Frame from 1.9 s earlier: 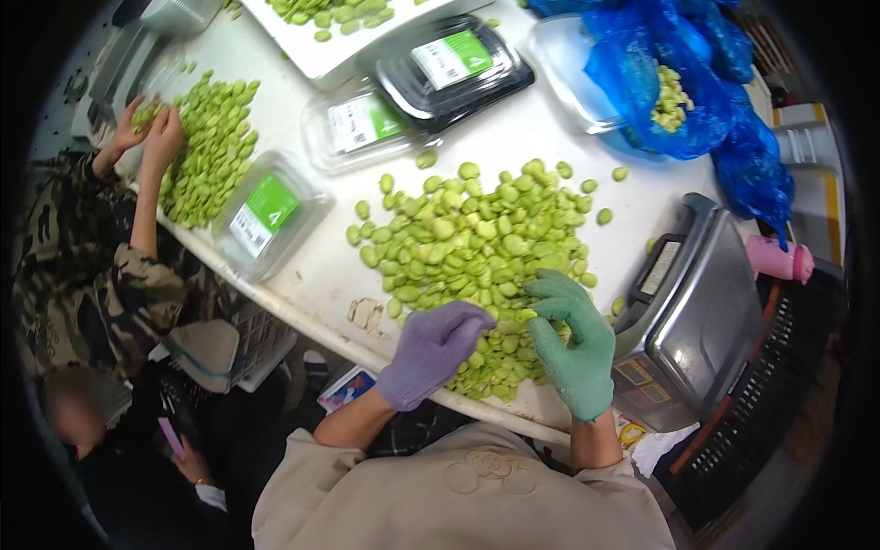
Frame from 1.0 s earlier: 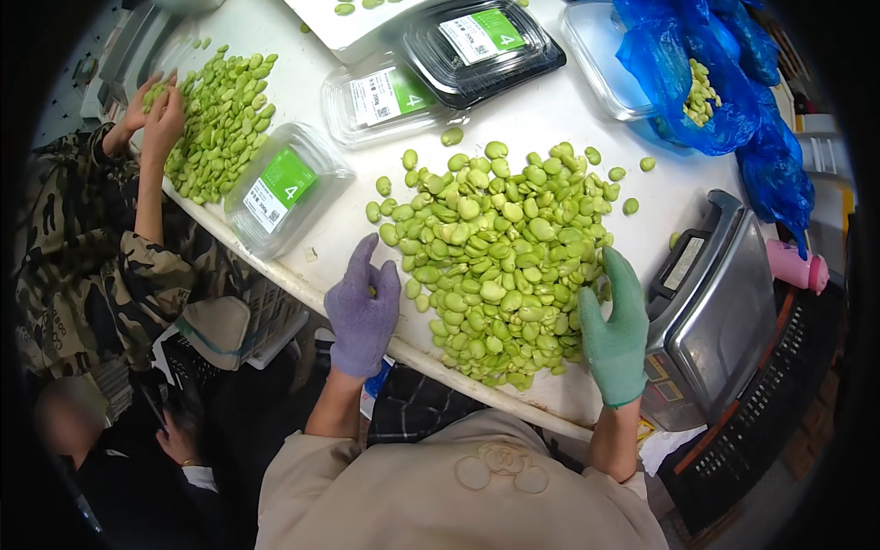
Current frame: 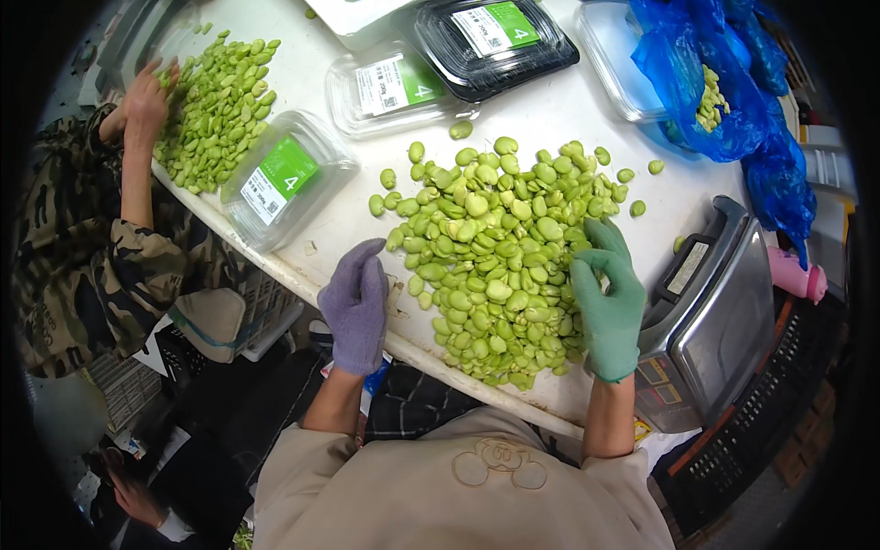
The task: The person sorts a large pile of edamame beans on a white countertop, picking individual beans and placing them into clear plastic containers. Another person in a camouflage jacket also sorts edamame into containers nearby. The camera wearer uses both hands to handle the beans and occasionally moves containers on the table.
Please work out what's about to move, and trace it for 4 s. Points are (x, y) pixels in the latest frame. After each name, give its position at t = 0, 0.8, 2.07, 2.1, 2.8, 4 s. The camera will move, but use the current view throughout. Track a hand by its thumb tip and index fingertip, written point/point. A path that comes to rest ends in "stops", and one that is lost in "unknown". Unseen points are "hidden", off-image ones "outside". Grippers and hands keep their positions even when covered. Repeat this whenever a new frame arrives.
left hand: (374, 261)/(377, 244) (488, 307)/(516, 294) (336, 403)/(345, 399) (335, 406)/(344, 402) (305, 354)/(307, 346) (371, 265)/(364, 289)
right hand: (575, 268)/(576, 257) (534, 343)/(526, 325) (542, 309)/(528, 288) (546, 308)/(532, 287) (535, 412)/(524, 409) (595, 399)/(592, 400)

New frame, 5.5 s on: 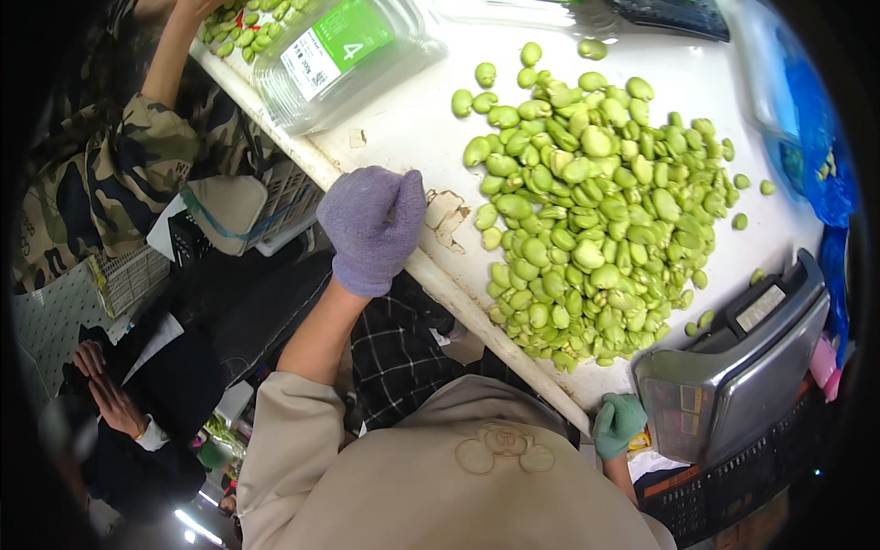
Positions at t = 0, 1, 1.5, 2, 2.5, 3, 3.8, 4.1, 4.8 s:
large pile of green beans: (594, 217) (594, 217) (607, 197) (630, 185) (622, 196) (605, 182) (624, 188) stops
left hand: (414, 176)/(400, 203) (512, 318)/(518, 271) (536, 327)/(583, 259) (599, 236)/(637, 166) (502, 305)/(507, 220) (523, 331)/(529, 267) (497, 253)/(497, 204) (508, 280)/(520, 245) (559, 338)/(573, 327)
right hand: (606, 401)/(603, 400) (594, 384)/(611, 367) (571, 325)/(635, 295) (628, 241)/(689, 200) (574, 385)/(619, 358) (515, 338)/(561, 302) (626, 313)/(678, 294) (605, 373)/(637, 349) (596, 350)/(608, 342)

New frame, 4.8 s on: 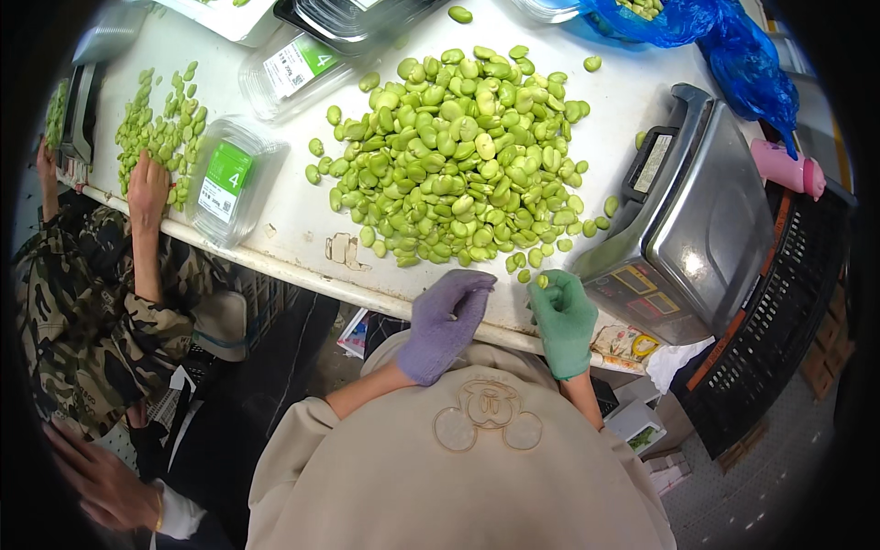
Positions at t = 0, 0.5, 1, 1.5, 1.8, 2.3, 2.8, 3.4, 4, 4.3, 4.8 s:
pale green bean: (542, 280) (660, 235) hidden hidden hidden hidden hidden hidden hidden hidden hidden
left hand: (481, 293)/(486, 279) (485, 283)/(489, 273) (412, 272)/(406, 251) (446, 264)/(425, 228) (479, 290)/(473, 255) (439, 280)/(433, 253) (432, 271)/(429, 255) (454, 294)/(471, 292) (396, 258)/(400, 257) (383, 247)/(372, 230) (387, 227)/(371, 219)
right hand: (530, 287)/(540, 275) (648, 232)/(661, 205) (562, 233)/(571, 191) (489, 256)/(502, 212) (496, 283)/(488, 256) (527, 297)/(525, 276) (485, 257)/(494, 254) (517, 270)/(514, 252) (524, 252)/(522, 229) (500, 271)/(503, 266) (492, 269)/(496, 271)

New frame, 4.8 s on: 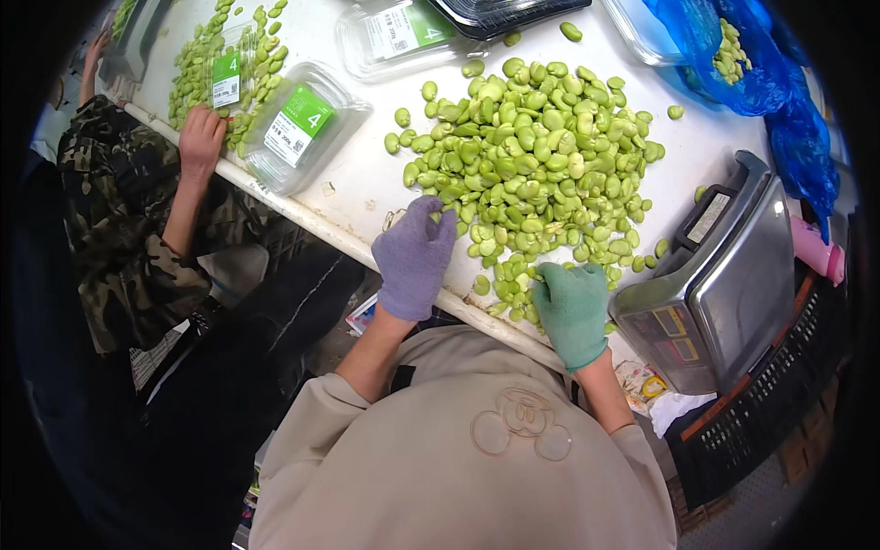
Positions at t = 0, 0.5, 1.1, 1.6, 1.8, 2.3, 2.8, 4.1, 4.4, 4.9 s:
green bean: hidden (451, 260) (476, 295) hidden hidden hidden hidden hidden hidden hidden
left hand: (450, 216)/(436, 204) (446, 261)/(450, 253) (490, 280)/(500, 286) (467, 274)/(463, 301) (475, 273)/(478, 275) (530, 265)/(534, 243) (489, 252)/(489, 228) (478, 248)/(477, 222) (494, 276)/(489, 257) (470, 253)/(463, 234)
right hand: (541, 281)/(545, 283) (536, 284)/(538, 275) (532, 304)/(533, 300) (553, 296)/(554, 291) (572, 298)/(575, 285) (544, 292)/(544, 292) (551, 282)/(554, 274) (578, 280)/(565, 245) (545, 278)/(529, 257) (529, 273)/(516, 251)

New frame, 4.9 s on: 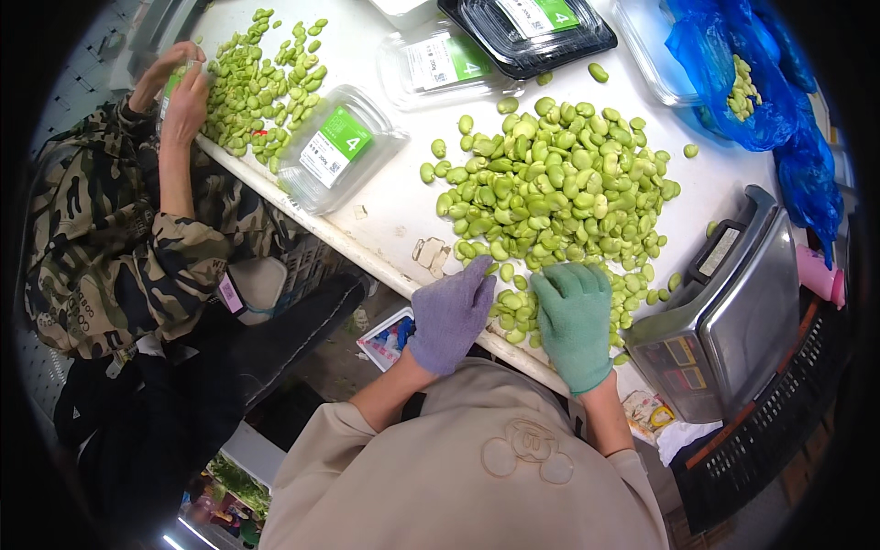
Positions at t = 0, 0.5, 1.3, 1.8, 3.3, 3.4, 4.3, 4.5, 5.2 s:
left hand: (493, 283)/(486, 264) (496, 278)/(494, 275) (496, 284)/(497, 284) (479, 247)/(460, 212) (524, 263)/(518, 226) (526, 262)/(517, 225) (555, 271)/(554, 245) (546, 286)/(552, 264) (539, 262)/(543, 248)
right hand: (548, 304)/(537, 283) (582, 305)/(573, 277) (582, 311)/(575, 288) (553, 257)/(543, 212) (623, 290)/(642, 254) (630, 280)/(652, 247) (593, 268)/(596, 242) (593, 296)/(583, 271) (591, 274)/(586, 239)

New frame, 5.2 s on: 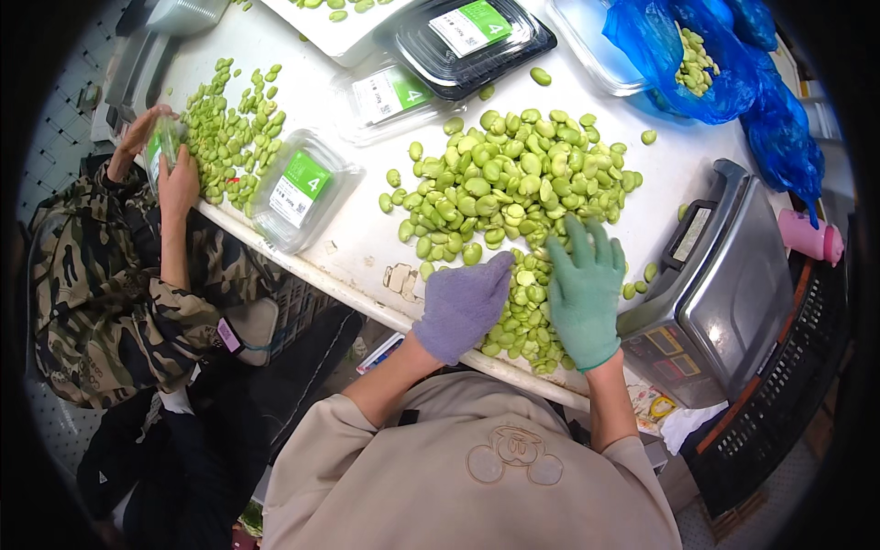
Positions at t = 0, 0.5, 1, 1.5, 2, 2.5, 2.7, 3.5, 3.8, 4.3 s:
small handful of pale beans: hidden hidden (512, 254) (476, 294) (518, 286) (530, 309) (527, 306) hidden hidden hidden
left hand: (507, 274)/(509, 259) (523, 258)/(523, 234) (518, 258)/(511, 242) (482, 261)/(498, 262) (512, 294)/(516, 273) (524, 322)/(528, 282) (519, 322)/(522, 286) (418, 270)/(416, 249) (429, 269)/(430, 251) (512, 257)/(520, 248)
right hand: (562, 277)/(552, 244) (577, 300)/(577, 271) (579, 307)/(580, 277) (564, 263)/(572, 228) (550, 314)/(550, 285) (531, 325)/(533, 302) (539, 315)/(539, 296) (619, 240)/(636, 213) (597, 242)/(613, 216) (547, 246)/(542, 224)

